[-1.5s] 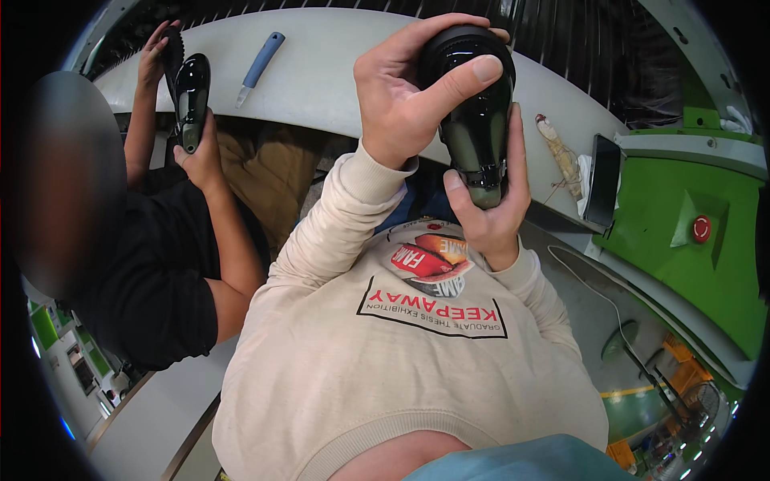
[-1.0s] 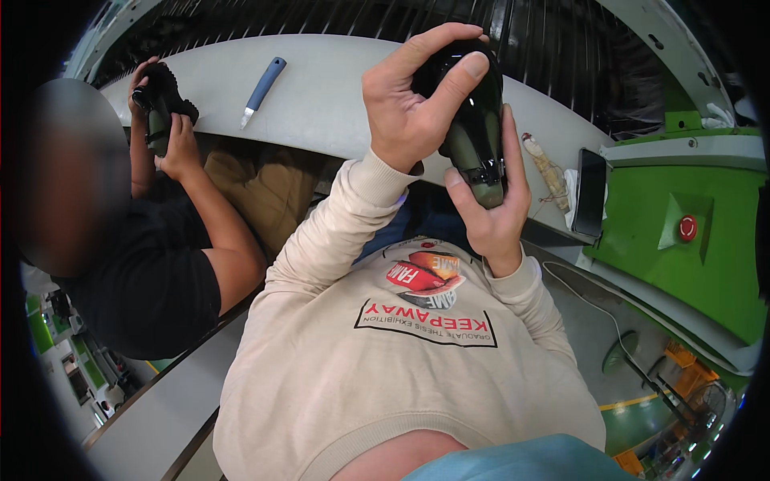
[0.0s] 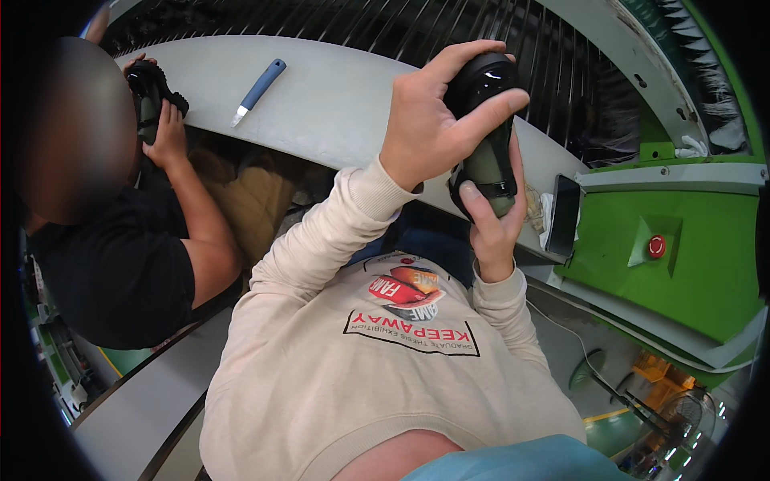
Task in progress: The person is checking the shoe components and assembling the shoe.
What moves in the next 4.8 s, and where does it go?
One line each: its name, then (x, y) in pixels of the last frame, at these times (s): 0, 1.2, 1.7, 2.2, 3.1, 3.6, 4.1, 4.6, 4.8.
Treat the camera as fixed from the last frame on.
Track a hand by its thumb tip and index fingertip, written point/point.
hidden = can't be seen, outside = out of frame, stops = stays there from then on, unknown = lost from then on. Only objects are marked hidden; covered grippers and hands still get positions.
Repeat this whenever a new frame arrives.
black patent shoe with sole on green last: (485, 135) (497, 139) (497, 140) (435, 147) (406, 191) (407, 175) (443, 177) (488, 155) (481, 142)
left hand: (519, 103)/(500, 53) (474, 110)/(474, 89) (475, 99)/(475, 82) (406, 98)/(398, 70) (334, 121)/(392, 136) (335, 99)/(386, 113) (444, 127)/(431, 74) (439, 133)/(434, 95) (484, 186)/(488, 91)
right hand: (468, 188)/(505, 131) (503, 170)/(480, 139) (523, 158)/(484, 144) (422, 201)/(475, 128) (414, 178)/(425, 141) (427, 252)/(446, 136) (458, 222)/(487, 190) (503, 186)/(520, 138) (482, 158)/(490, 103)

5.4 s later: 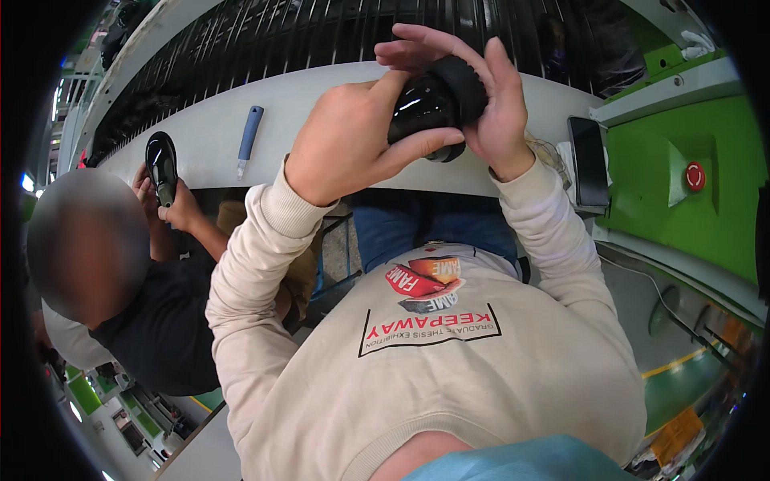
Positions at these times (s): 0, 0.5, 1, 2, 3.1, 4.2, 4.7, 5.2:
black patent shoe with sole on green last: (433, 106) (445, 108) (454, 124) (396, 183) (440, 175) (420, 139) (417, 128) hidden
left hand: (446, 145)/(414, 84) (451, 154)/(416, 89) (460, 170)/(428, 111) (424, 202)/(402, 161) (437, 206)/(434, 141) (411, 155)/(376, 109) (410, 152)/(371, 113) (396, 70)/(393, 58)
right hand: (506, 37)/(402, 28) (478, 60)/(416, 53) (480, 91)/(420, 84) (441, 201)/(420, 171) (456, 213)/(470, 130) (444, 170)/(454, 84) (435, 165)/(445, 89) unknown

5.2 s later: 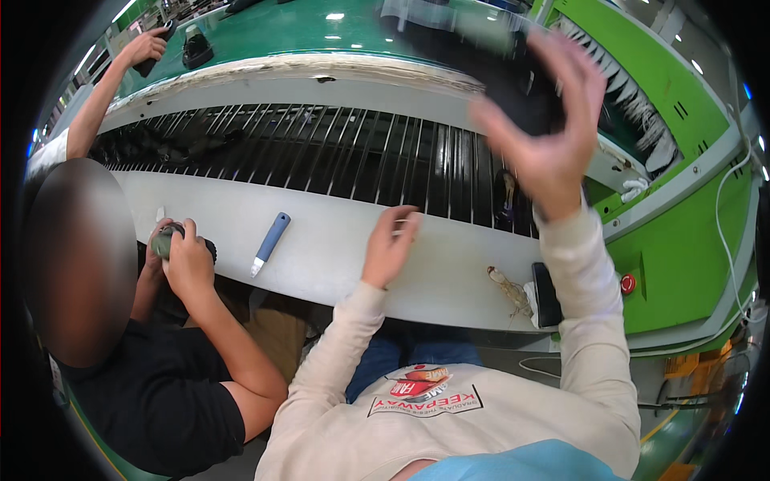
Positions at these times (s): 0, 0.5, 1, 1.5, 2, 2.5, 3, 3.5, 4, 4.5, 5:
black patent shoe with sole on green last: (487, 54) (286, 19) stops
black rubber sole: hidden outside outside outside (385, 31) (360, 272) (351, 261) (384, 278) (443, 315) (369, 272) (360, 262)
black patent shoe upper on green last: hidden hidden hidden hidden hidden hidden hidden (398, 76) (405, 57) (406, 96) (453, 228)
left hand: (417, 222)/(412, 209) (472, 218)/(464, 209) (489, 234)/(484, 226) (491, 233)/(485, 224) (453, 174)/(457, 184) (341, 237)/(336, 232) (345, 244)/(328, 239) (370, 270)/(342, 258) (399, 316)/(400, 303) (354, 267)/(334, 261) (323, 236)/(317, 228)
right hand: (481, 105)/(525, 41) (332, 35)/(324, 15) outside outside (419, 45)/(396, 19) (420, 245)/(403, 211) (425, 93)/(422, 104) (396, 97)/(408, 70) (401, 68)/(415, 60) (417, 93)/(416, 95) (443, 187)/(444, 188)

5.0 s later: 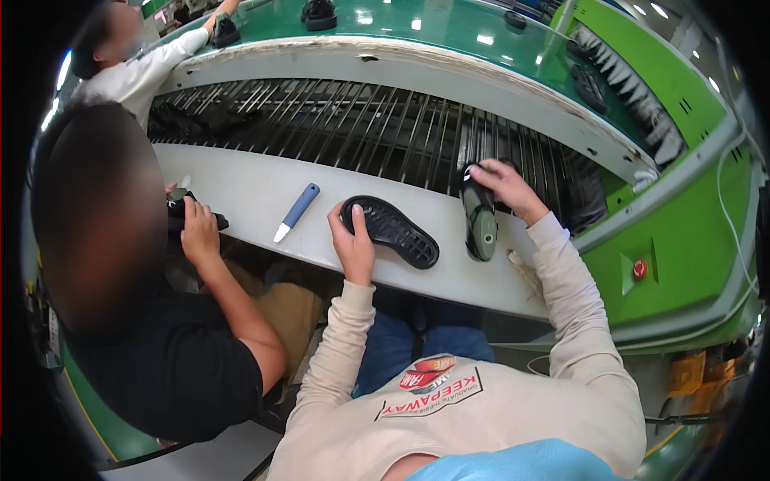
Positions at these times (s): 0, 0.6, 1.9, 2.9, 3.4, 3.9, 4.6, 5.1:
black rubber sole: (391, 231) (462, 249) (481, 242) (454, 228) (467, 234) (453, 229) (457, 231) (460, 226)
black patent shoe upper on green last: (479, 212) (480, 240) (517, 249) (517, 249) (517, 249) (493, 241) (515, 252) (483, 259)
left hand: (355, 207)/(348, 201) (460, 245)/(460, 227) (487, 197)/(476, 187) (443, 183)/(438, 183) (458, 190)/(452, 185) (440, 183)/(434, 181) (447, 188)/(448, 173) (480, 216)/(460, 181)
right hand: (471, 172)/(471, 175) (469, 261)/(477, 226) (498, 202)/(503, 184) (482, 243)/(505, 210) (479, 197)/(483, 192) (475, 255)/(491, 231) (493, 282)/(528, 252) (462, 308)/(498, 262)

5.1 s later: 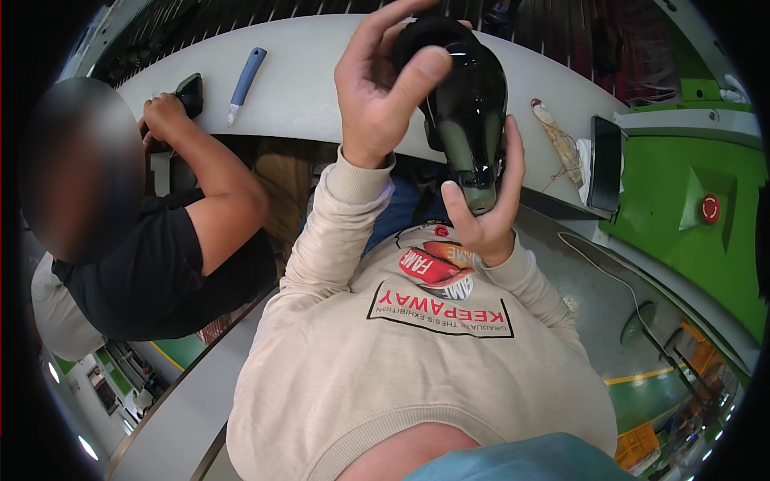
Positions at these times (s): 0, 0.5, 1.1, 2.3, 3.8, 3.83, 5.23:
black rubber sole: (421, 66) (422, 60) (411, 59) (416, 58) (493, 9) stops
black patent shoe upper on green last: (469, 120) (457, 131) (454, 132) (457, 132) (585, 153) (584, 151) (569, 133)
left hand: (450, 50)/outside (483, 81)/(445, 16) (479, 72)/(442, 10) (473, 77)/(439, 15) (558, 47)/outside (557, 46)/outside (563, 44)/outside
right hand: (447, 185)/(508, 121) (442, 190)/(499, 120) (443, 186)/(498, 118) (443, 192)/(495, 119) (484, 182)/(562, 109) (484, 182)/(562, 108) (490, 153)/(563, 91)

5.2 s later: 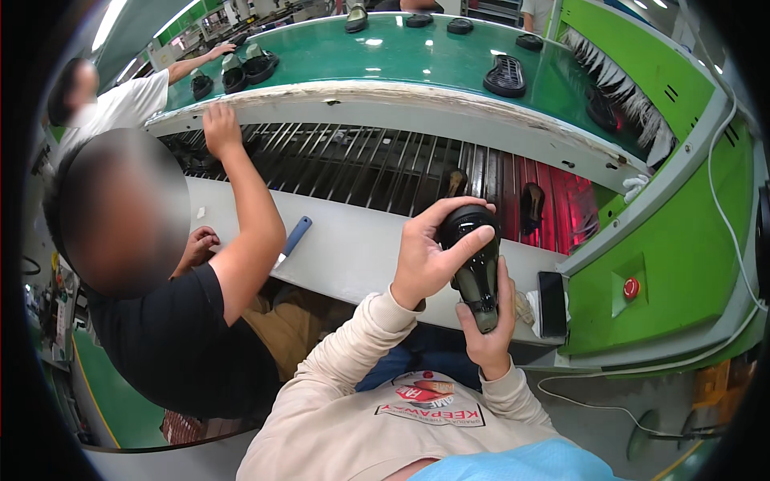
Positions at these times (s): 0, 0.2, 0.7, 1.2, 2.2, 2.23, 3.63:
black rubber sole: (455, 221) (450, 219) (457, 250) (457, 261) (453, 262) (453, 263) (420, 268)
black patent shoe upper on green last: (476, 269) (474, 269) (491, 266) (492, 273) (483, 265) (482, 266) (456, 297)
left hand: (487, 233)/(481, 203) (484, 231)/(477, 199) (467, 254)/(457, 222) (464, 260)/(456, 231) (446, 255)/(445, 245) (446, 254)/(446, 245) (449, 290)/(441, 239)
right hand: (459, 305)/(499, 258) (459, 305)/(499, 257) (504, 288)/(492, 266) (513, 288)/(483, 274) (482, 290)/(490, 261) (481, 291)/(494, 257) (461, 338)/(475, 283)

